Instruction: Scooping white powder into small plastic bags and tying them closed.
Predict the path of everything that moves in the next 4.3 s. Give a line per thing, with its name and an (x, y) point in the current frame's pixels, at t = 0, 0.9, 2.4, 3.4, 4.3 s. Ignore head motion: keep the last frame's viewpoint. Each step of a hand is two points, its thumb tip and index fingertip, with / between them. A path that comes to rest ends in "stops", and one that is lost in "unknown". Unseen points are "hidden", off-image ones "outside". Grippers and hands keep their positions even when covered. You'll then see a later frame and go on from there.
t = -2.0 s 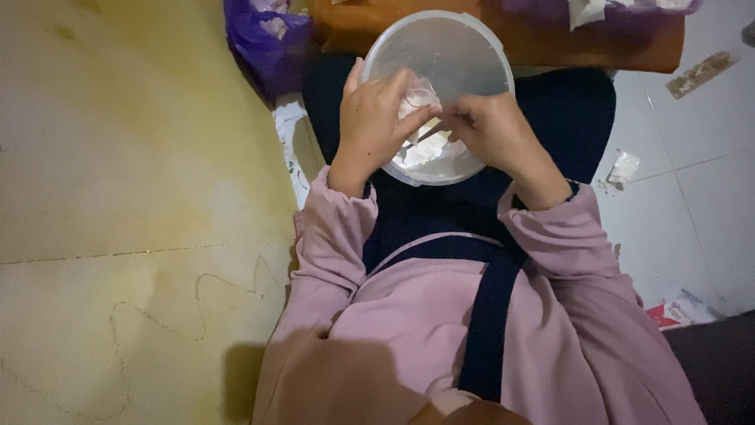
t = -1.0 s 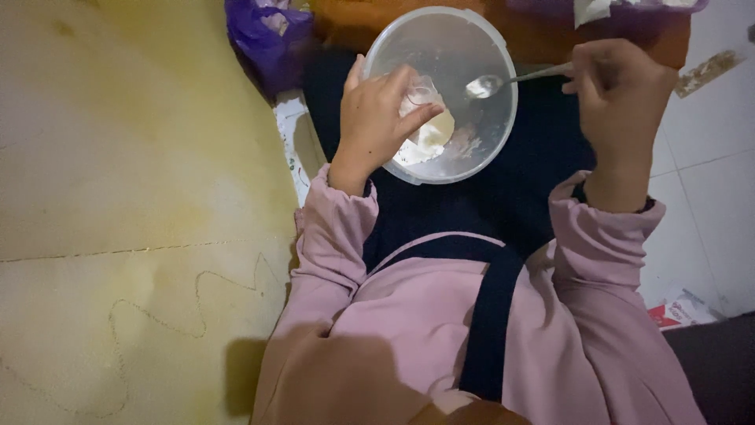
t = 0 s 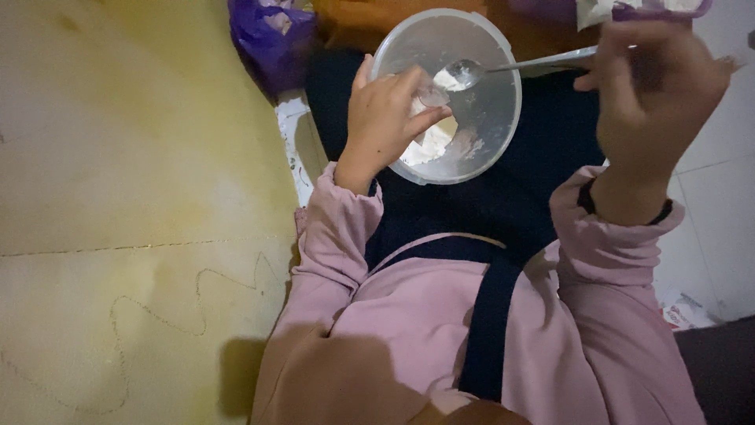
left hand: (449, 111)/(427, 91) (438, 96)/(422, 83) (453, 110)/(431, 86) (454, 114)/(428, 90) (451, 121)/(430, 97)
right hand: (599, 31)/(610, 31) (564, 63)/(566, 64) (445, 131)/(440, 127) (606, 49)/(605, 39) (605, 27)/(603, 20)

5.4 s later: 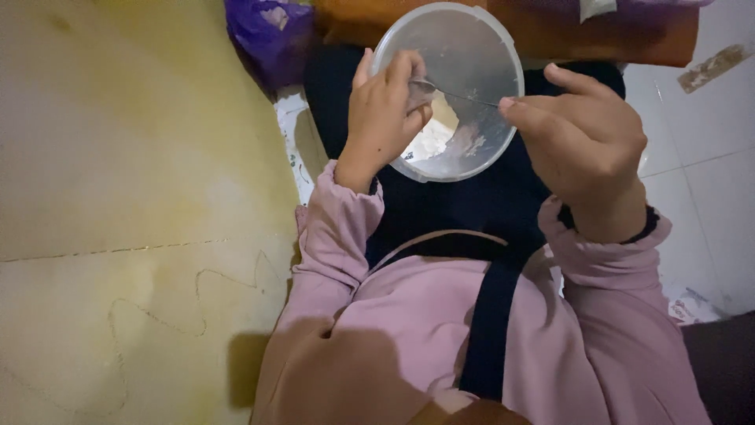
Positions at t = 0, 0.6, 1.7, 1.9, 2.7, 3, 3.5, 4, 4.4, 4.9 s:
clear round plastic tub: (446, 92) (448, 95) (462, 97) (494, 88) (488, 98) (486, 98) (488, 91) stops
long metal spoon: (474, 100) (531, 76) (512, 87) (553, 74) (538, 103) (535, 102) (529, 100) hidden hidden hidden
small clear plastic bag of powder: (419, 96) (416, 94) (415, 97) (429, 93) (478, 88) (477, 93) (478, 93) (485, 87) (492, 87) (492, 88)
left hand: (422, 103)/(416, 71) (418, 102)/(417, 68) (426, 101)/(415, 73) (448, 101)/(438, 72) (482, 104)/(483, 70) (481, 106)/(481, 73) (483, 105)/(480, 67) (495, 120)/(481, 49) (481, 80)/(488, 82) (476, 78)/(482, 78)
right hand: (508, 98)/(508, 109) (566, 51)/(574, 34) (531, 71)/(546, 72) (577, 53)/(596, 53) (560, 82)/(574, 82) (558, 84)/(571, 79) (549, 73)/(576, 51) (507, 87)/(508, 83) (506, 76)/(507, 79) (513, 72)/(512, 80)

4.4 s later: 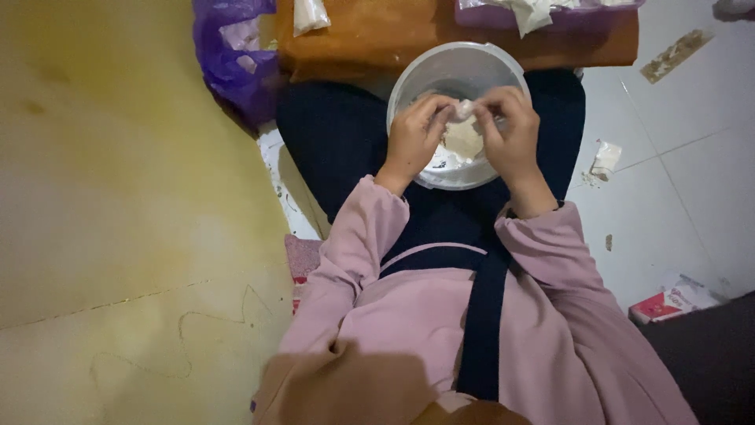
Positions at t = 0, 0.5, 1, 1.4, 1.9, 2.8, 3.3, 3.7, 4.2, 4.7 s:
small clear plastic bag of powder: (464, 112) (463, 114) (461, 118) (461, 118) (463, 123) stops
left hand: (452, 107)/(459, 108) (447, 105)/(453, 105) (450, 106)/(454, 108) (447, 107)/(451, 110) (455, 116)/(455, 114) (458, 126)/(464, 111) (458, 124)/(460, 109) (457, 119)/(458, 108) (455, 123)/(455, 109) (456, 130)/(459, 112)
right hand: (476, 100)/(477, 104) (481, 97)/(482, 104) (470, 112)/(474, 103) (477, 112)/(484, 93) (481, 115)/(490, 105) (472, 128)/(472, 102) (472, 125)/(475, 100) (482, 116)/(486, 94) (475, 124)/(479, 100) (468, 131)/(466, 105)

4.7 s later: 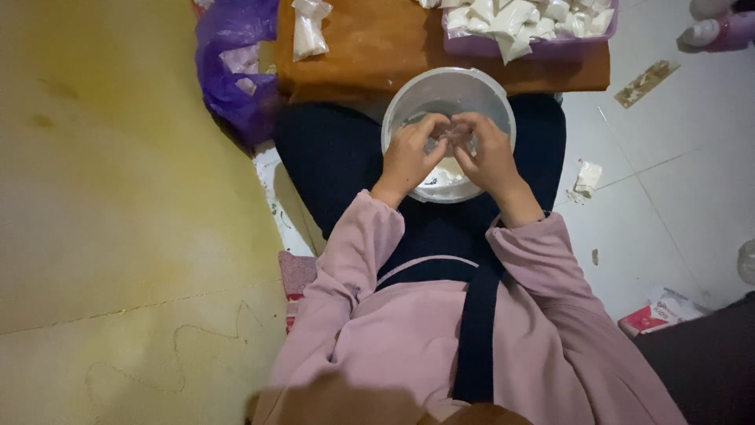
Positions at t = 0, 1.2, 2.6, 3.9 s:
small clear plastic bag of powder: (451, 137) (449, 132) (440, 116) (441, 120)
left hand: (443, 142)/(446, 125) (438, 126)/(424, 123) (436, 106)/(424, 94) (434, 107)/(424, 91)
right hand: (455, 142)/(452, 118) (467, 123)/(476, 111) (443, 104)/(443, 84) (454, 107)/(461, 98)

